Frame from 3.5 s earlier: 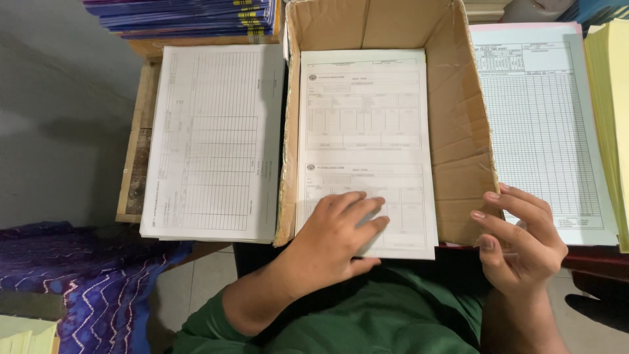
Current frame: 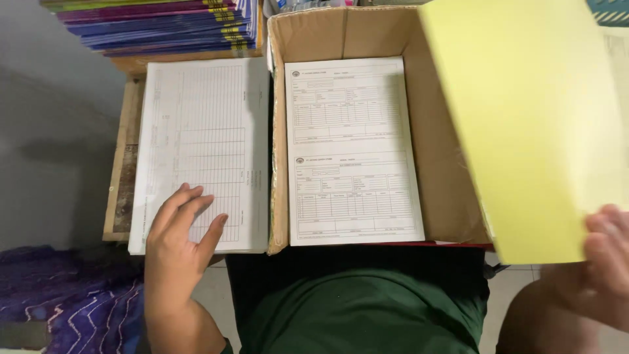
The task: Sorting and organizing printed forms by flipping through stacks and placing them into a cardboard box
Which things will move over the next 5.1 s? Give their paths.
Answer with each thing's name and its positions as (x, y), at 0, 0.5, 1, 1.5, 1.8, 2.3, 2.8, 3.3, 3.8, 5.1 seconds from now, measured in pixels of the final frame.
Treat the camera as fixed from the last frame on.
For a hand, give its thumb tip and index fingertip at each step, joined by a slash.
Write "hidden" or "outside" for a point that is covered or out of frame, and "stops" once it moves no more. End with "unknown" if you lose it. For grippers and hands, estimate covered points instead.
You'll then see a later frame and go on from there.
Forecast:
blank yellow sheet: (531, 123) (340, 150) (361, 182) (351, 156) (349, 150) stops
right hand: (586, 238)/(592, 242) (373, 249)/(363, 238) (365, 272)/(335, 258) (334, 252)/(312, 228) (326, 247)/(313, 226) (320, 248)/(311, 224) (315, 247)/(310, 225) (322, 272)/(320, 250) (526, 232)/(519, 213) (542, 223)/(544, 207)

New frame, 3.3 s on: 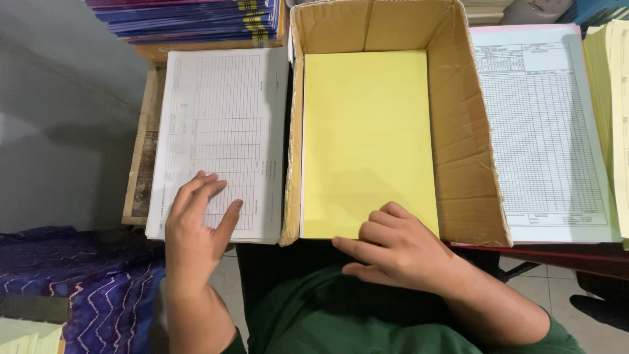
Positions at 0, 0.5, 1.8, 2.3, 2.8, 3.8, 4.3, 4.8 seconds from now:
pale blue grid time sheet: (541, 136) (541, 136) (537, 137) (537, 139) (554, 126) (362, 142) (454, 161) outside
white form with long ruled table: (219, 144) (219, 144) (219, 144) (219, 144) (219, 144) (227, 136) (291, 131) (530, 175)
left hand: (241, 201)/(225, 186) (241, 203)/(230, 184) (238, 204)/(227, 187) (231, 205)/(219, 192) (223, 225)/(220, 203) (230, 231)/(232, 216) (263, 212)/(249, 208) (586, 286)/(583, 277)
right hand: (338, 267)/(337, 244) (554, 238)/(548, 217) (571, 229)/(574, 212) (573, 229)/(567, 212) (605, 242)/(560, 252) (360, 239)/(346, 213) (411, 253)/(408, 219) (507, 270)/(507, 253)

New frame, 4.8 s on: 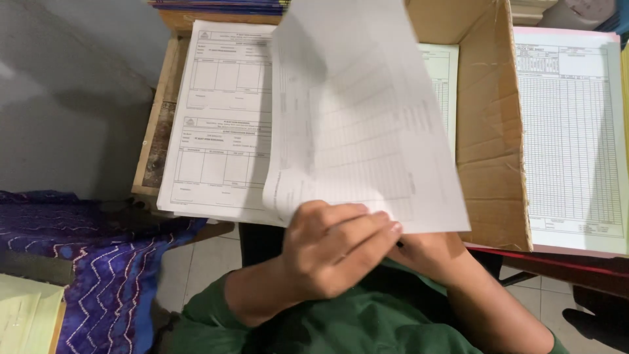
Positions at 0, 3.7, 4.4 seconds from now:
white form with long ruled table: (359, 118) (559, 129) (530, 183)
yellow form with emblem: hidden outside (601, 113)
left hand: (388, 234)/(392, 226) (561, 219)/(566, 191) (585, 250)/(585, 241)
right hand: (369, 238)/(369, 218) outside (570, 195)/(565, 188)

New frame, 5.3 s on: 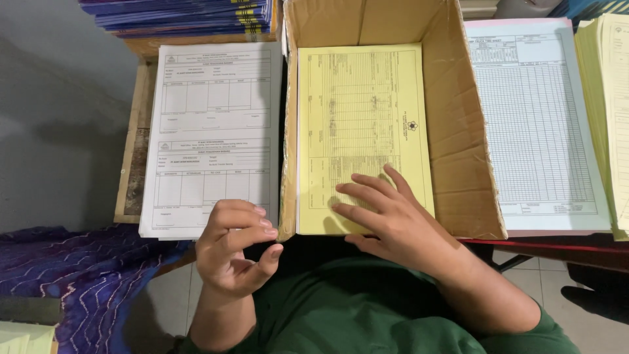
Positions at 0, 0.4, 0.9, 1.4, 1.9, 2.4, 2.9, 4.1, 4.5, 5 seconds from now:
left hand: (279, 245)/(270, 239) (286, 240)/(271, 222) (301, 251)/(236, 195) (291, 283)/(290, 189) (335, 252)/(297, 187) (329, 266)/(309, 232) (373, 246)/(385, 222) (364, 242)/(367, 213) (364, 242)/(366, 213) (372, 249)/(367, 215)
right hand: (345, 239)/(333, 207) (338, 238)/(330, 202) (537, 272)/(608, 266) (471, 248)/(508, 189) (438, 242)/(483, 183) (474, 246)/(512, 194) (574, 231)/(605, 198) (574, 218)/(574, 194) (529, 227)/(541, 196) (529, 238)/(520, 225)

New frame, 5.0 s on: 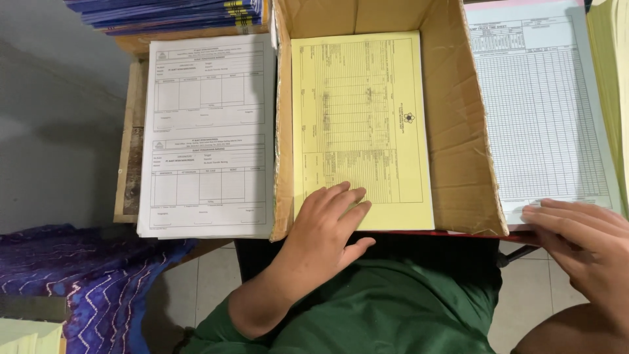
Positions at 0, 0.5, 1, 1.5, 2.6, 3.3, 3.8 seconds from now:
pale blue grid time sheet: (533, 115) (536, 114) (539, 114) (500, 97) (356, 131) (353, 82) (353, 82)
white two-part form with wide columns: (206, 135) (206, 135) (206, 135) (207, 135) (173, 132) (371, 168) (358, 149)
left hand: (373, 242)/(368, 207) (362, 317)/(380, 281) (235, 247)/(225, 215) (216, 236)/(220, 219) (156, 232)/(142, 231) (401, 239)/(404, 234) (377, 252)/(387, 207)
right hand: (535, 226)/(526, 213) (545, 221)/(540, 206) (570, 212)/(565, 189) (536, 190)/(513, 194) (352, 230)/(340, 220) (408, 325)/(388, 316) (443, 318)/(420, 303)

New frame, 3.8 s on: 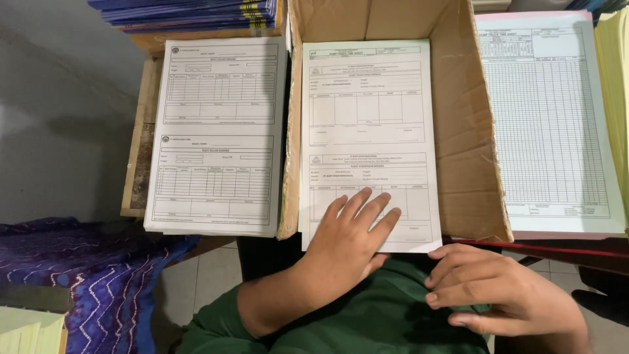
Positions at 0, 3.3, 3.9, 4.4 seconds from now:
white two-part form with wide columns: (369, 152) (369, 137) stops
yellow form with dark stripe: hidden hidden (376, 129) (371, 144)
left hand: (383, 255)/(396, 211) (225, 227)/(230, 216) (250, 235)/(249, 187) (255, 236)/(250, 189)

